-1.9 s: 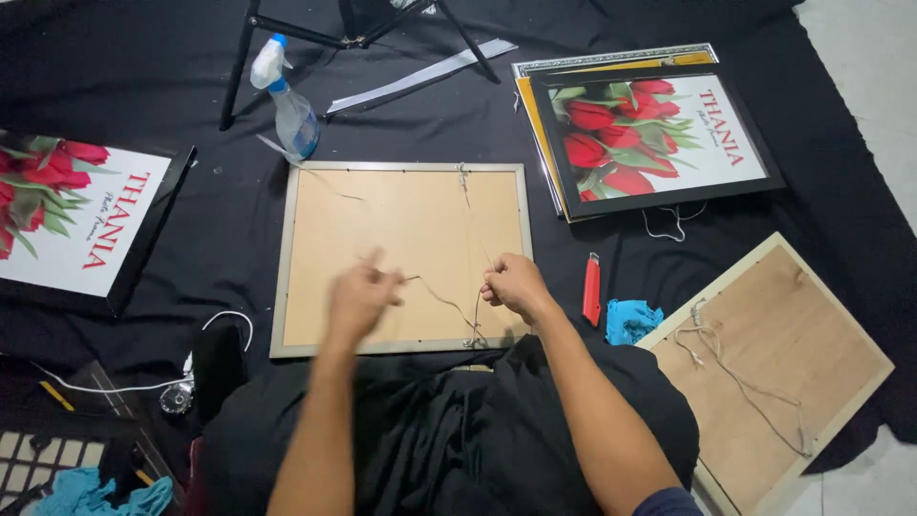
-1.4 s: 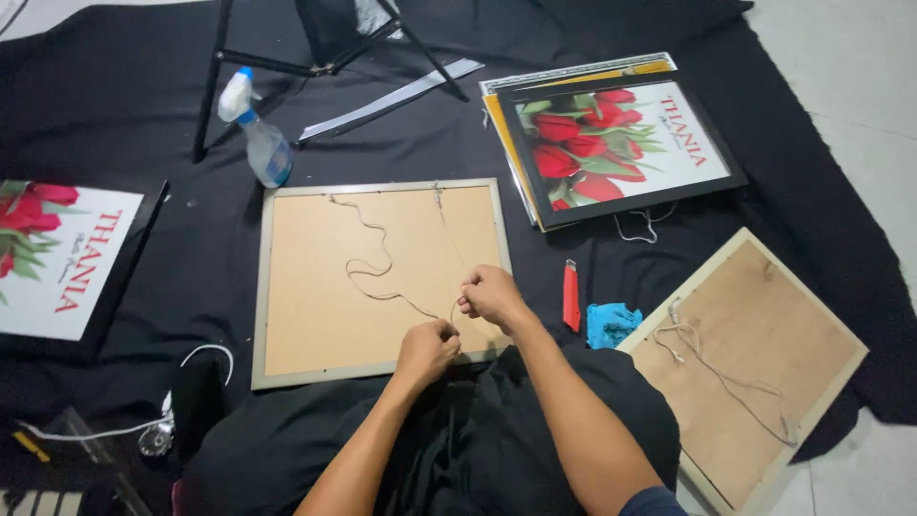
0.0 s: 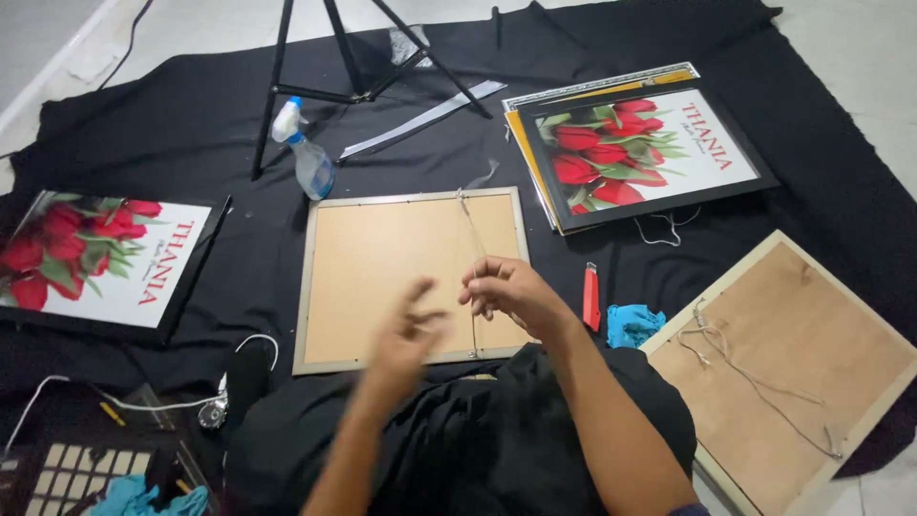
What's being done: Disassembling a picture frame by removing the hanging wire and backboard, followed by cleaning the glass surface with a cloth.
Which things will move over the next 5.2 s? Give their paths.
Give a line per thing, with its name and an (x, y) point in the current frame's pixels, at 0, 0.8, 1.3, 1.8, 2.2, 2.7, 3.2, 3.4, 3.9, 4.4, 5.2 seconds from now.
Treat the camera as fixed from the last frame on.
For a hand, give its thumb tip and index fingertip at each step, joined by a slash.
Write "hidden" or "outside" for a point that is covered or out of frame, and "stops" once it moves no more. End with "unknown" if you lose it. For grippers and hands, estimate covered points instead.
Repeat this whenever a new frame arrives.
silver picture frame with tan backboard: (413, 278) (413, 278) (413, 278) (413, 278) (413, 278) (420, 265) (432, 262) (434, 265) (439, 254) (382, 186) (386, 213)
white hanging string: (474, 272) (440, 321) (432, 288) (429, 278) stops
left hand: (440, 334)/(426, 279) (291, 477)/(308, 451) (314, 106)/(313, 113) (430, 294)/(404, 275) (477, 353)/(473, 352) (461, 339)/(465, 351) (471, 337)/(471, 350) (460, 332)/(470, 349) (455, 338)/(455, 359) (406, 314)/(373, 318) (359, 110)/(310, 105)
right hand: (474, 285)/(467, 284) (544, 238)/(538, 237) (508, 267)/(506, 273) (484, 289)/(487, 269) (473, 279)/(476, 261) (435, 209)/(447, 187) (438, 196)/(458, 175) (434, 199)/(458, 180) (441, 173)/(467, 152) (485, 137)/(505, 110) (456, 332)/(447, 330)

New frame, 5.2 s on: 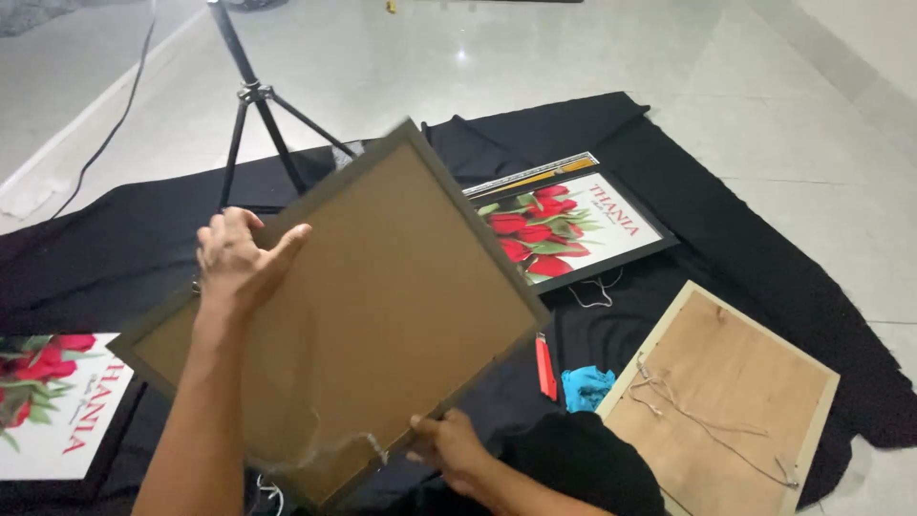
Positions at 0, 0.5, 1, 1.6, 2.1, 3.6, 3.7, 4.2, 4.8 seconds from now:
silver picture frame with tan backboard: (337, 318) (348, 355) (362, 370) (376, 374) (378, 365) (377, 354) stops
left hand: (303, 233)/(256, 232) (354, 254)/(317, 268) (365, 273)/(337, 288) (372, 287)/(346, 298) (362, 316)/(345, 290) (348, 448)/(350, 456) (350, 451)/(351, 454) (349, 458)/(351, 456) (356, 455)/(353, 463)
right hand: (419, 421)/(411, 419) (396, 456)/(388, 462) (392, 474)/(389, 479) (394, 461)/(388, 473) (393, 446)/(386, 458) (368, 452)/(371, 444) (369, 448)/(375, 444) (376, 432)/(379, 433) (373, 433)/(372, 432)

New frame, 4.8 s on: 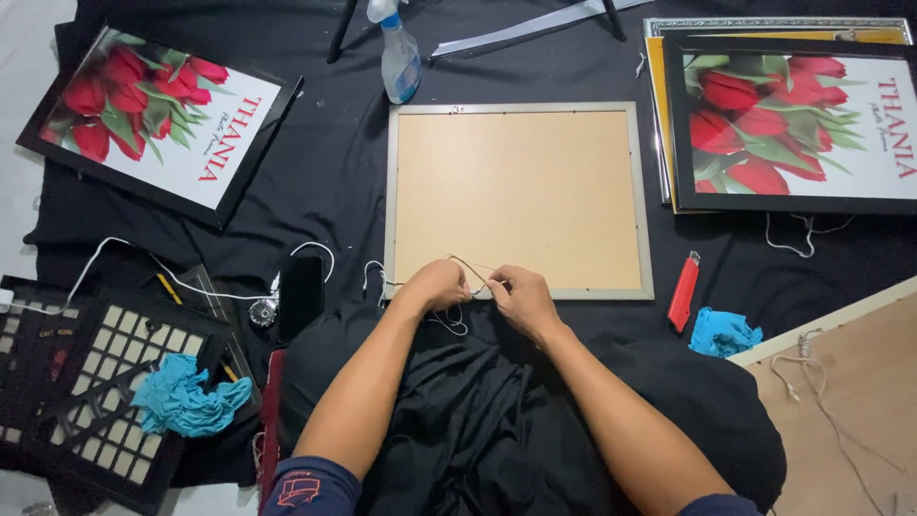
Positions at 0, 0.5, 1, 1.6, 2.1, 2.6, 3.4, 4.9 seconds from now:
left hand: (465, 294)/(458, 297) (463, 296)/(460, 297) (463, 291)/(457, 294) (456, 295)/(459, 294) (459, 297)/(459, 296) (458, 297)/(457, 297) (459, 292)/(460, 294) (330, 284)/(277, 266)
right hand: (492, 284)/(490, 282) (493, 290)/(494, 288) (485, 302)/(482, 291) stops

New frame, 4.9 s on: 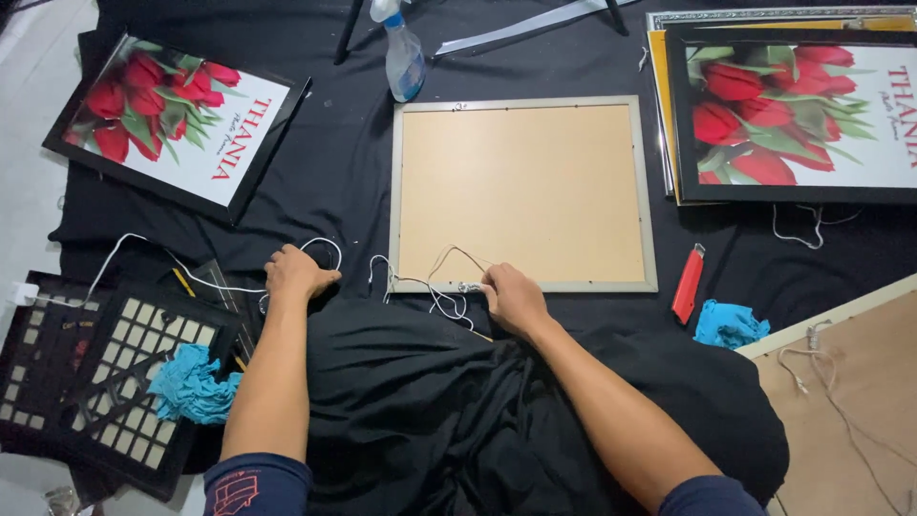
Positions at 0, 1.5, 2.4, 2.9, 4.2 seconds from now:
white hanging string: (441, 291) (463, 288) stops
left hand: (337, 273)/(286, 256) (463, 284)/(465, 279) (465, 283)/(464, 281) (463, 281)/(465, 280) (470, 287)/(459, 275)

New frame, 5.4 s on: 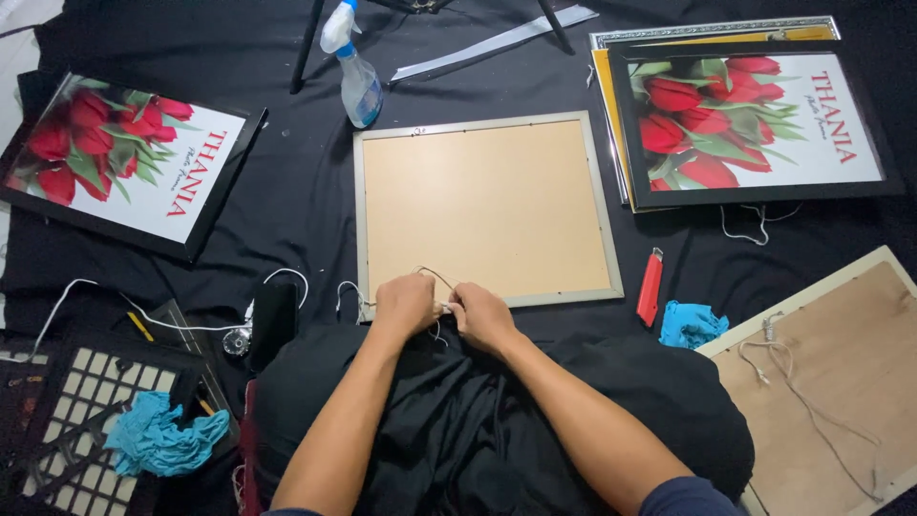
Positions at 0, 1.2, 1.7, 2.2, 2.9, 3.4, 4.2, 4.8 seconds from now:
left hand: (429, 303)/(424, 298) (440, 303)/(431, 302) (434, 307)/(436, 305) (438, 301)/(431, 299) (441, 296)/(443, 281) (433, 305)/(439, 293) (432, 316)/(425, 309) (436, 311)/(431, 307)
right hand: (452, 305)/(457, 305) (451, 303)/(458, 302) (453, 302)/(459, 300) (453, 300)/(460, 300) (459, 303)/(461, 300) (459, 307)/(460, 302) (459, 315)/(458, 311) (468, 317)/(466, 312)

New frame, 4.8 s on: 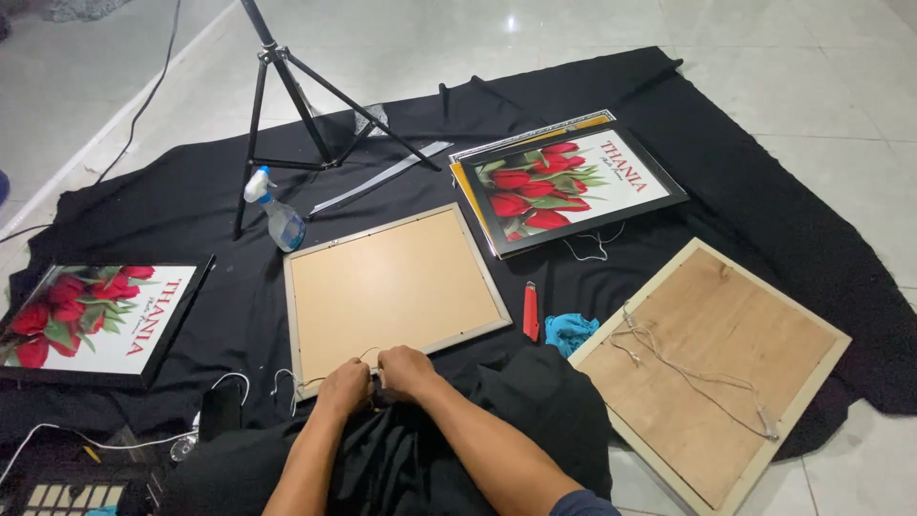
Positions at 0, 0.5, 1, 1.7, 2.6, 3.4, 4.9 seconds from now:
white hanging string: (368, 376) (363, 368) (360, 368) (353, 368) (357, 370) (406, 306) (417, 293)
left hand: (367, 384)/(363, 383) (369, 375)/(365, 372) (364, 372)/(366, 368) (358, 381)/(351, 379) (351, 376)/(361, 373) (350, 373)/(350, 370) (358, 372)/(362, 371)
right hand: (382, 370)/(383, 370) (366, 355)/(374, 358) (370, 346)/(373, 352) (373, 343)/(377, 348) (373, 344)/(377, 352) (493, 218)/(487, 213) (367, 363)/(373, 366)

